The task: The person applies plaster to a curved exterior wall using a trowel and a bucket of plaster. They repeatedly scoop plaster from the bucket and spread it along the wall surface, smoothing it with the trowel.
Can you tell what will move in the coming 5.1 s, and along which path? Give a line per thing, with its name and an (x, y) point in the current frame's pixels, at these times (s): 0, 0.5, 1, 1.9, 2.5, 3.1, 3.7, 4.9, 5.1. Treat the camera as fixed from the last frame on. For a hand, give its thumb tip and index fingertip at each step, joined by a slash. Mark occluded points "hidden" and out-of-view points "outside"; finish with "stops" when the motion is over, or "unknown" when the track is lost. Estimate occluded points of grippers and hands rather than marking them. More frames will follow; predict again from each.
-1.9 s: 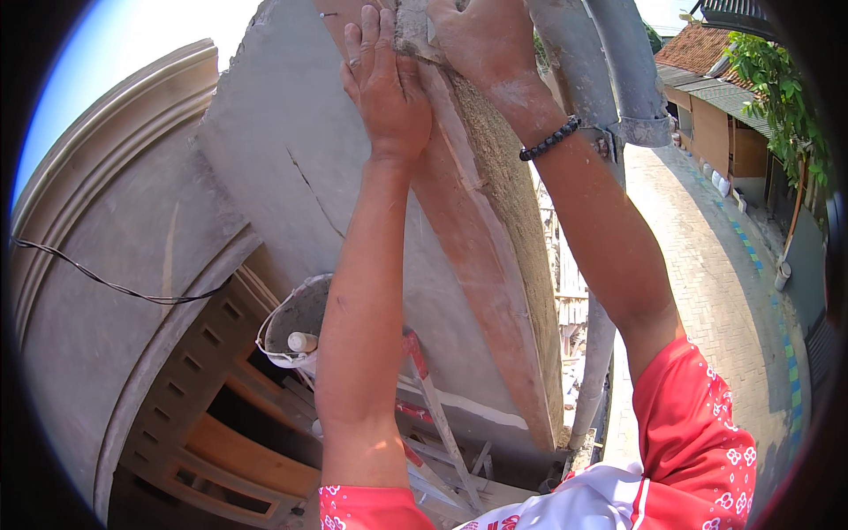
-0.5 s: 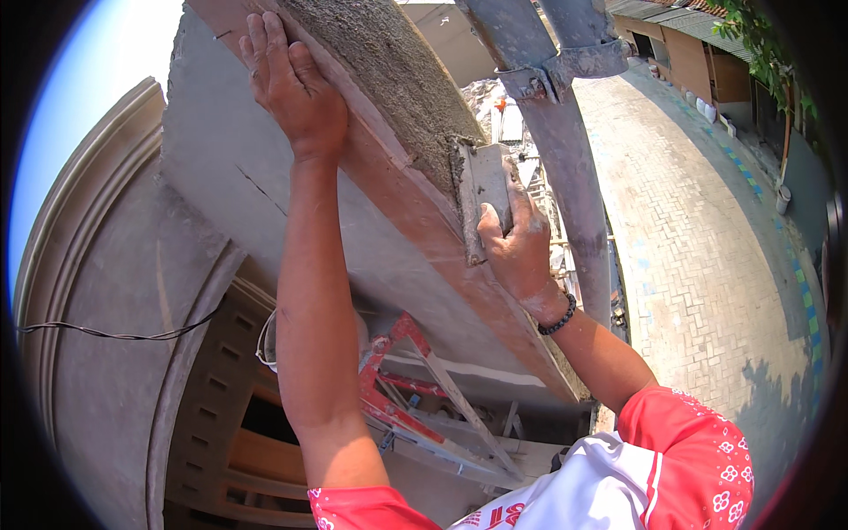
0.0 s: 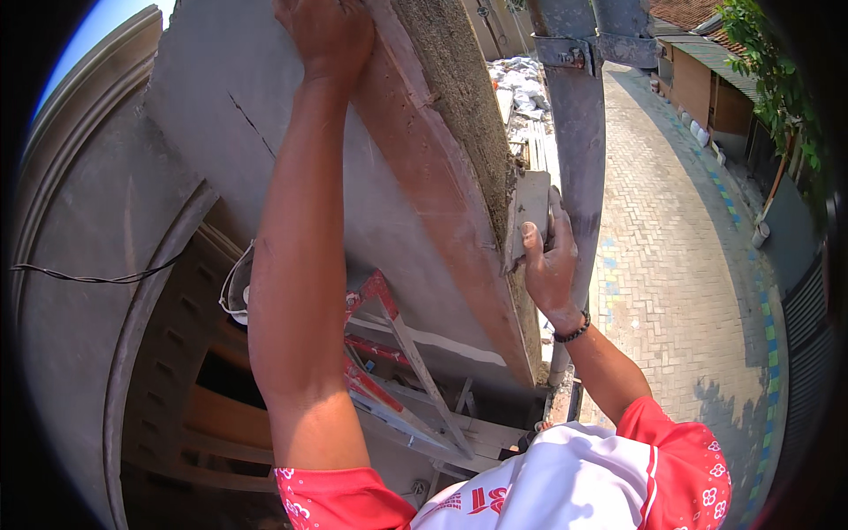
rectangular plastering float: (529, 219) (508, 241) (500, 170) (504, 268) (503, 262) (520, 268) (511, 317) (513, 162) (502, 104)
left hand: outside outside outside outside outside (466, 222)/(375, 171) (487, 294)/(468, 254) (488, 297)/(475, 249) (488, 294)/(477, 249)
right hand: (533, 226)/(547, 199) (514, 253)/(530, 213) (501, 191)/(516, 153) (512, 282)/(521, 264) (513, 282)/(522, 265) (525, 281)/(536, 260) (514, 332)/(525, 310) (513, 165)/(531, 149) (501, 104)/(524, 93)

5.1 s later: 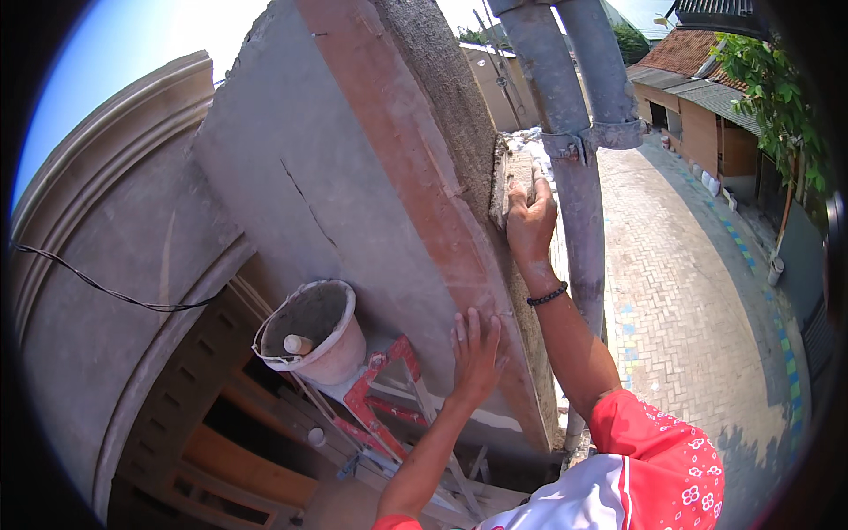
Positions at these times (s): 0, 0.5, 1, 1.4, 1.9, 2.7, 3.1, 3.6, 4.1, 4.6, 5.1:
rectangular plastering float: (515, 185) (481, 134) (511, 166) (510, 206) (564, 386) (625, 444) (621, 445) (621, 439) (613, 432) (597, 413) (511, 471)
white plaster bucket: (314, 334) (314, 334) (314, 334) (314, 334) (314, 334) (316, 335) (308, 336) (257, 359) (416, 451) (453, 453) (459, 445)
wooden-handled trowel: (301, 344) (301, 344) (301, 344) (301, 344) (301, 344) (262, 341) (253, 339) (190, 416) (397, 511) (478, 487) (454, 457)
left hand: (504, 358)/(493, 317) (498, 361)/(492, 320) (497, 356)/(492, 320) (498, 353)/(492, 319) (436, 355)/(405, 320) (268, 339)/(280, 336) (260, 344)/(264, 339) (193, 396)/(203, 384) (345, 499)/(337, 461) (412, 487)/(398, 451) (437, 482)/(418, 451)
right hand: (514, 186)/(534, 174) (485, 138)/(502, 115) (516, 179)/(535, 145) (508, 222)/(521, 187) (559, 398)/(566, 385) (628, 439)/(634, 429) (623, 441)/(630, 431) (621, 434)/(629, 424) (612, 432)/(616, 421) (614, 402)/(601, 392) (529, 454)/(506, 455)

